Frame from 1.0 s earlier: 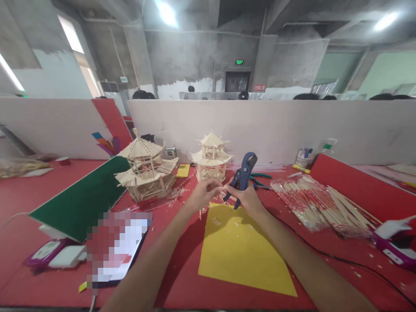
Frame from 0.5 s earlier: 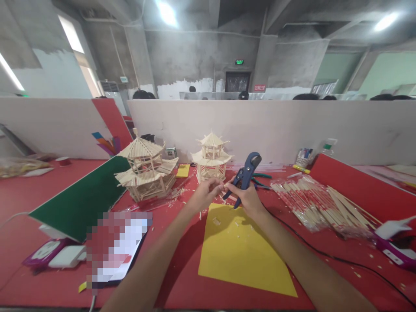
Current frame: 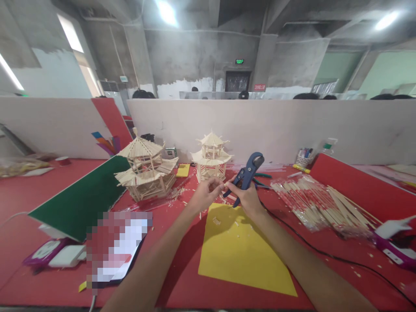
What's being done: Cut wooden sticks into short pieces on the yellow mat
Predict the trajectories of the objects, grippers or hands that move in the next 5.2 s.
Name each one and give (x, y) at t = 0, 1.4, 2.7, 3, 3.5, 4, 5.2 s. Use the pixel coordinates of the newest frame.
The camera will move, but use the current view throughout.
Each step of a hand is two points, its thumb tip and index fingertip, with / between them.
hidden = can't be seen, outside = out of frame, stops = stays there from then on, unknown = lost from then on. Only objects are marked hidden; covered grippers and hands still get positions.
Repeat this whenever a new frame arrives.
blue hand cutter: (246, 177) (246, 177) (244, 176) (245, 175) (242, 177) (242, 176) (221, 191)
short wooden stick piece: (224, 184) (222, 184) (222, 186) (222, 185) (222, 187) (220, 185) (209, 177)
left hand: (226, 186)/(224, 190) (224, 184)/(222, 189) (225, 188)/(223, 190) (225, 186)/(224, 189) (225, 188)/(224, 192) (220, 186)/(221, 190) (209, 179)/(209, 182)
right hand: (228, 184)/(230, 182) (228, 184)/(230, 181) (227, 185)/(230, 183) (228, 184)/(231, 183) (226, 186)/(229, 186) (228, 182)/(229, 183) (223, 187)/(225, 200)

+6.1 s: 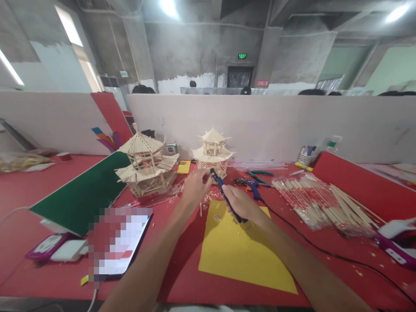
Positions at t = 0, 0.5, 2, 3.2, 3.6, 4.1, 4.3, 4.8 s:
blue hand cutter: (222, 188) (223, 188) (225, 181) (220, 191) (219, 191) (218, 192) (217, 194) (226, 205)
left hand: (209, 179)/(210, 180) (209, 179)/(210, 180) (208, 184)/(210, 182) (203, 186)/(213, 184) (205, 186)/(212, 187) (203, 188)/(210, 188) (202, 189)/(209, 191) (203, 188)/(206, 191)
right hand: (224, 186)/(226, 198) (223, 187)/(227, 199) (226, 187)/(229, 194) (218, 195)/(225, 204) (218, 196)/(222, 200) (218, 196)/(221, 201) (218, 198)/(222, 202) (223, 196)/(221, 194)

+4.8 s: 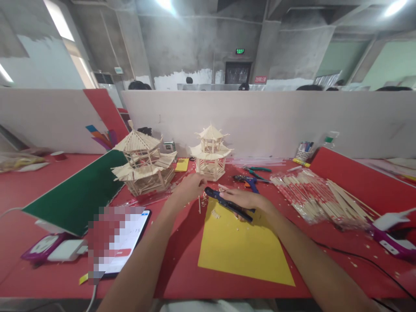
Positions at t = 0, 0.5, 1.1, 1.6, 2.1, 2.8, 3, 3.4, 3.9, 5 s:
blue hand cutter: (224, 202) (221, 200) (229, 189) (244, 205) (254, 220) stops
short wooden stick piece: hidden hidden hidden (215, 214) (217, 216) hidden hidden hidden hidden (224, 182)
left hand: (201, 186)/(205, 188) (197, 187)/(200, 189) (209, 203)/(209, 204) (210, 217)/(214, 213) (211, 218)/(218, 216) (216, 223)/(219, 220) (219, 225)/(222, 221) (220, 227)/(223, 225) (218, 224)/(222, 223) (221, 185)/(225, 184)
right hand: (221, 193)/(219, 191) (224, 193)/(229, 207) (235, 181)/(237, 195) (242, 194)/(255, 202) (240, 216)/(236, 208) (237, 220)/(235, 217) (235, 224)/(233, 220) (238, 222)/(235, 221) (240, 219)/(237, 217) (227, 185)/(229, 182)

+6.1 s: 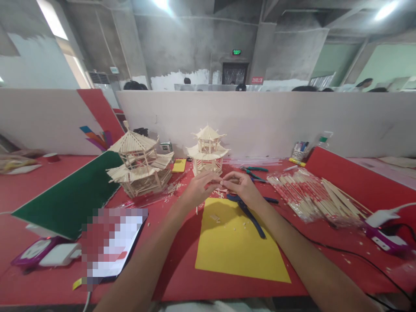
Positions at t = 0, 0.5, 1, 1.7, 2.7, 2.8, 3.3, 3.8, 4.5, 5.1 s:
short wooden stick piece: (221, 182) (221, 182) (220, 181) (216, 202) (215, 216) hidden hidden hidden hidden hidden
long wooden stick: (197, 210) (197, 210) (197, 210) (197, 210) (197, 210) (197, 210) (197, 210) (196, 199) (199, 186) (214, 183)
left hand: (220, 185)/(223, 183) (221, 184)/(221, 181) (220, 187)/(222, 182) (205, 211)/(209, 214) (207, 217)/(211, 217) (209, 218)/(213, 216) (214, 218)/(217, 216) (200, 204)/(191, 205) (197, 192)/(193, 198) (197, 196)/(201, 195)
right hand: (223, 183)/(224, 182) (222, 183)/(223, 180) (222, 183)/(223, 180) (219, 206)/(219, 205) (221, 218)/(220, 218) (221, 218)/(220, 217) (221, 219)/(221, 218) (221, 208)/(222, 210) (220, 197)/(217, 194) (225, 182)/(224, 178)

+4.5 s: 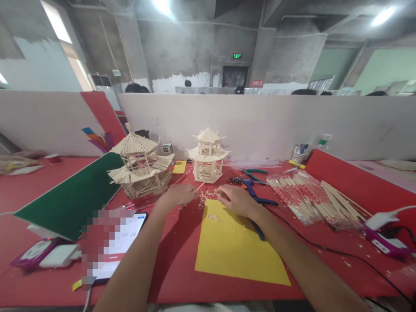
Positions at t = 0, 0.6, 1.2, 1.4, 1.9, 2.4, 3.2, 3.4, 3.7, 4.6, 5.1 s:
blue hand cutter: (254, 217) (254, 217) (254, 217) (254, 217) (254, 217) (254, 217) (254, 217) (254, 217) (243, 205) (222, 185) (213, 182)
long wooden stick: (200, 187) (214, 185) (211, 176) (209, 175) (213, 173) (231, 178) (218, 186) (211, 187) (209, 183) (203, 171) (200, 169)
left hand: (197, 193)/(194, 200) (198, 197)/(202, 197) (201, 176)/(198, 172) (212, 186)/(212, 182) (197, 170)/(196, 173) (191, 192)/(198, 192) (218, 189)/(219, 193) (212, 193)/(213, 194) (210, 189)/(209, 191) (214, 173)/(212, 180) (209, 171)/(208, 177)
right hand: (220, 199)/(217, 196) (225, 183)/(224, 180) (228, 179)/(229, 179) (228, 179)/(229, 178) (232, 175)/(233, 175) (246, 166)/(248, 167) (224, 182)/(226, 179) (230, 205)/(238, 190) (243, 212)/(247, 200) (220, 190)/(225, 179) (231, 183)/(221, 194)

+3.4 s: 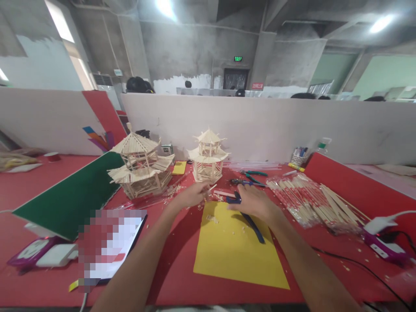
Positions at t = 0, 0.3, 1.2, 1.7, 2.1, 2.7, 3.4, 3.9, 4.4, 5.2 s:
blue hand cutter: (244, 211) (243, 207) (225, 187) (216, 184) (215, 181) (216, 182) (215, 182) (215, 182) (214, 181) (218, 193)
long wooden stick: (211, 188) (210, 185) (204, 172) (200, 170) (195, 165) (202, 174) stops
left hand: (212, 194)/(213, 195) (210, 191)/(209, 192) (214, 174)/(213, 181) (210, 173)/(209, 178) (198, 165)/(203, 170) (205, 175)/(208, 177) (203, 175)/(204, 181) (203, 177)/(203, 183) stops
right hand: (230, 207)/(238, 192) (243, 214)/(247, 202) (220, 192)/(226, 181) (231, 185)/(221, 195) (222, 184)/(216, 192) (222, 186)/(221, 192) (221, 187)/(220, 191) (221, 188)/(222, 193) (220, 187)/(224, 198) (224, 188)/(219, 206)

